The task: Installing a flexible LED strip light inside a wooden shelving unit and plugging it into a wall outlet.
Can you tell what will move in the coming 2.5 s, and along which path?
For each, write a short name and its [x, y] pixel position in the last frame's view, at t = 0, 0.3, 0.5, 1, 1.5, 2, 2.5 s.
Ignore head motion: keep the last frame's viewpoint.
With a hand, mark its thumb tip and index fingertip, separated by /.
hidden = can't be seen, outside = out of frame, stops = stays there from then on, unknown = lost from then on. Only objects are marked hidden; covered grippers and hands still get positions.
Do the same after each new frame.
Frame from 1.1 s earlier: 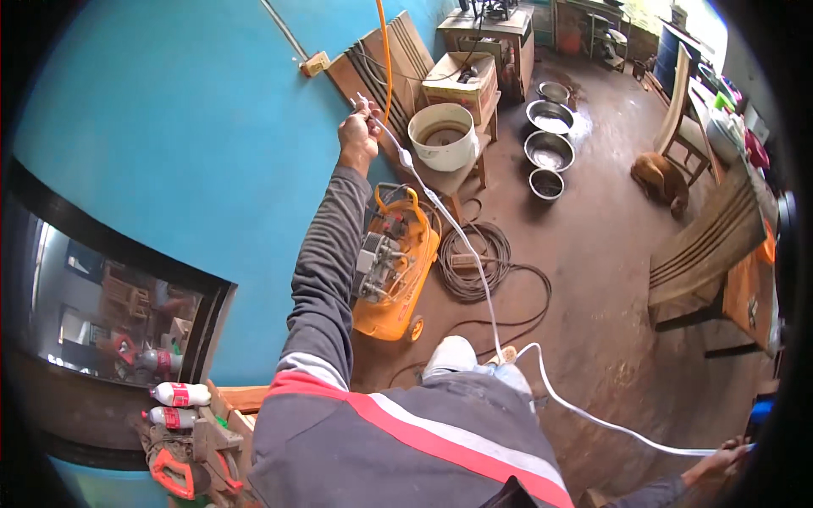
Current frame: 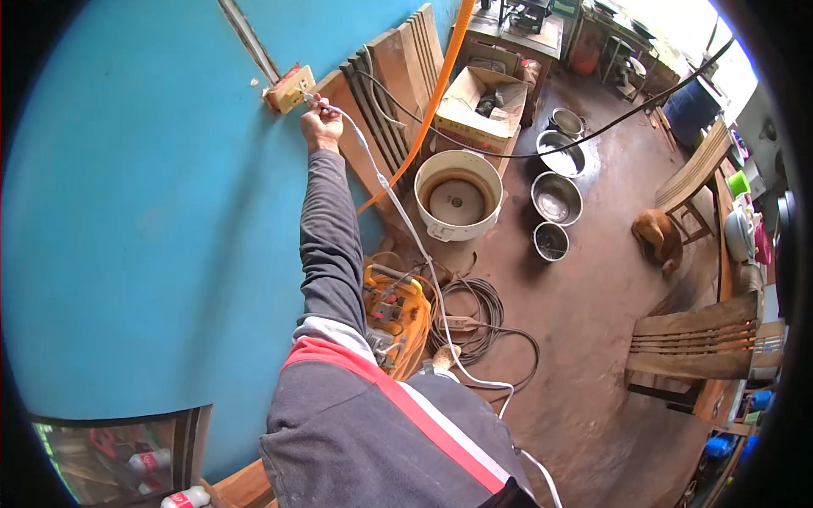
white flexible LED strip light with plug: [467, 375] [455, 371] [458, 366] [502, 358] [523, 374] [522, 401] [513, 359]
left hand: [315, 97]/[314, 92] [312, 97]/[307, 91] [313, 93]/[308, 89] [285, 79]/[285, 79] [275, 69]/[277, 71] [287, 78]/[289, 79] [293, 78]/[297, 80]
right hand: [630, 498]/[630, 492] [623, 503]/[623, 498] outside outside outside outside outside

